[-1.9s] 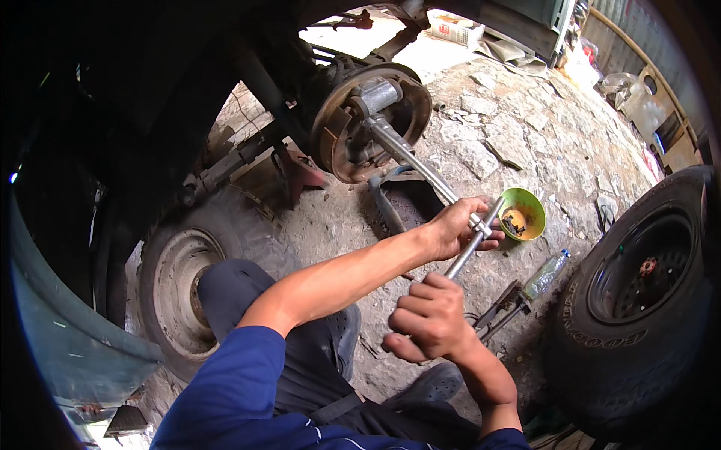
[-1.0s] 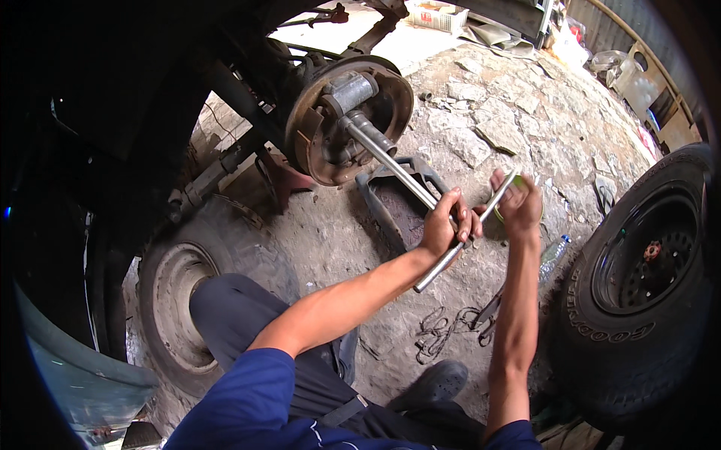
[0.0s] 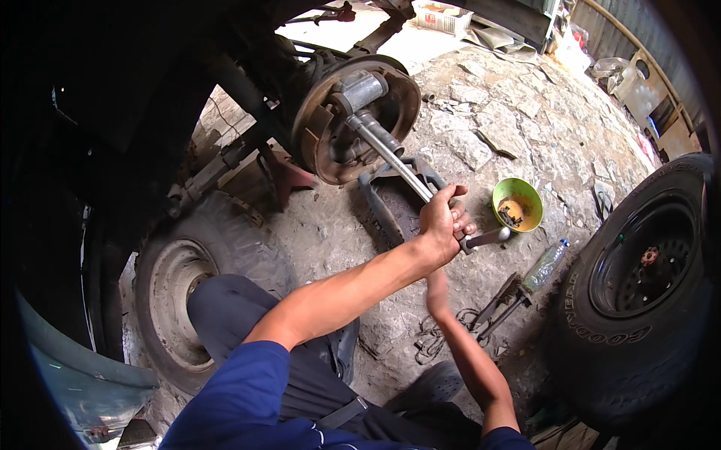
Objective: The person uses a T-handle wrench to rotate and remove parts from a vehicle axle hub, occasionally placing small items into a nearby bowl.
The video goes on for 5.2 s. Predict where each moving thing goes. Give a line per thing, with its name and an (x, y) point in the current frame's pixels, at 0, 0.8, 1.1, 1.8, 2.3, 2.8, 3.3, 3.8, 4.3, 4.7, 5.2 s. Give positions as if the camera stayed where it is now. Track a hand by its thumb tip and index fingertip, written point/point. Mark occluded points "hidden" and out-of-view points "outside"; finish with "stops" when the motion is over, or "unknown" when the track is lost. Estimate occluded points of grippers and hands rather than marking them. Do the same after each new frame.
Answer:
chrome socket extension bar: (407, 177) (410, 174) (407, 173) (401, 189) (424, 203) (434, 227) (401, 198) (399, 190) (409, 181) (416, 171) (410, 166)
steel crossbar handle rod: (471, 242) (515, 233) (434, 275) (459, 252) (449, 285) (468, 285) (475, 301) (454, 310) (444, 302) stops
left hand: (451, 184)/(461, 190) (447, 175)/(455, 187) (441, 179)/(450, 190) (426, 184)/(436, 196) (457, 201)/(471, 216) (430, 201)/(445, 207) (386, 172)/(400, 175) (383, 160)/(398, 162) (381, 149)/(400, 149) (393, 131)/(407, 148) (396, 135)/(396, 155)
right hand: (419, 274)/(416, 262) (490, 235)/(494, 218) (387, 348)/(384, 302) (454, 244)/(481, 217) (460, 256)/(459, 243) (488, 251)/(477, 240) (489, 232)/(485, 249) (465, 251)/(476, 249) (442, 198)/(435, 234) (441, 202)/(447, 195) (444, 196)/(440, 202)

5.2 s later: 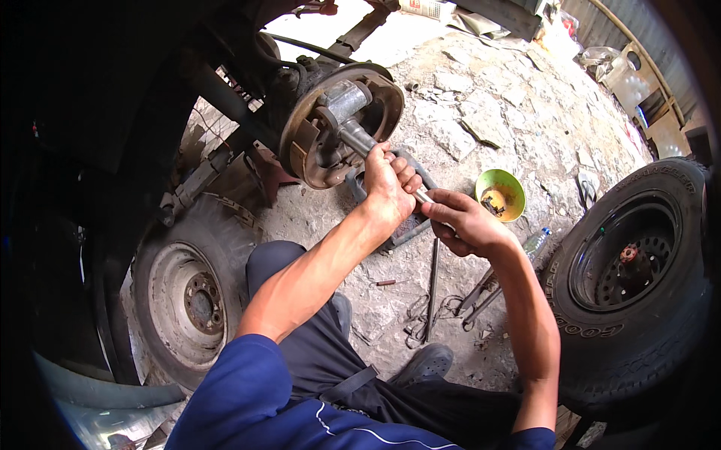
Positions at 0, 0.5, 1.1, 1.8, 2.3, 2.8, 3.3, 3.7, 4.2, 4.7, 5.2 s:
chrome socket extension bar: (398, 174) (395, 174) (395, 180) (401, 185) (402, 189) (400, 186) (405, 191) (406, 203) (397, 217) (385, 237) (432, 251)
rusty brake backing plate with spindle: (342, 125) (342, 125) (342, 125) (342, 125) (342, 125) (342, 125) (343, 125) (354, 152) (357, 173) (349, 173) (365, 166)
left hand: (384, 141)/(384, 162) (378, 134)/(376, 156) (382, 134)/(385, 158) (392, 141)/(395, 163) (400, 140)/(402, 169) (397, 164)/(382, 180) (326, 143)/(286, 115) (340, 162)/(319, 142) (348, 179)/(329, 157) (340, 182)/(324, 158) (354, 181)/(336, 156)
right hand: (430, 205)/(426, 209) (438, 204)/(421, 215) (437, 210)/(418, 224) (448, 209)/(427, 229) (437, 225)/(442, 201) (430, 217)/(428, 222) (430, 217)/(414, 213) (428, 234)/(422, 214) (421, 258)/(417, 237) (406, 278)/(407, 261) (445, 282)/(451, 277)

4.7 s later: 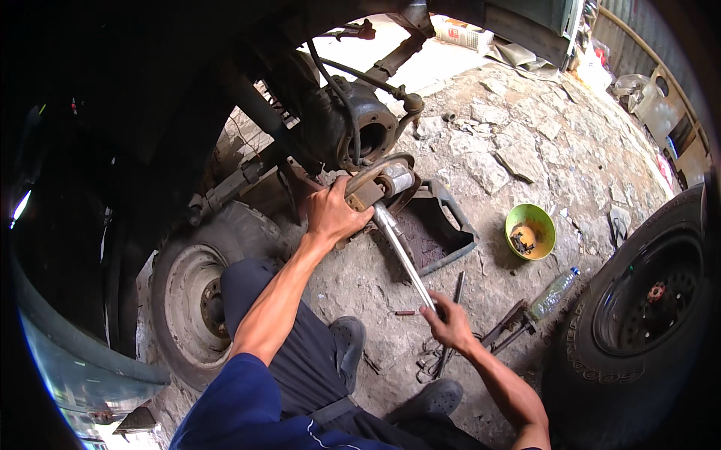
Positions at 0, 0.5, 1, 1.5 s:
chrome socket extension bar: (408, 265) (457, 286) (483, 283) (480, 284)
rusty brake backing plate with spindle: (377, 197) (394, 191) (391, 193) (388, 194)
left hand: (367, 204)/(353, 179) (381, 205)/(364, 177) (379, 201)/(363, 172) (377, 194)/(363, 165)
right hand: (424, 309)/(428, 293) (467, 319)/(473, 314) (489, 313)/(494, 308) (475, 260)/(486, 263)

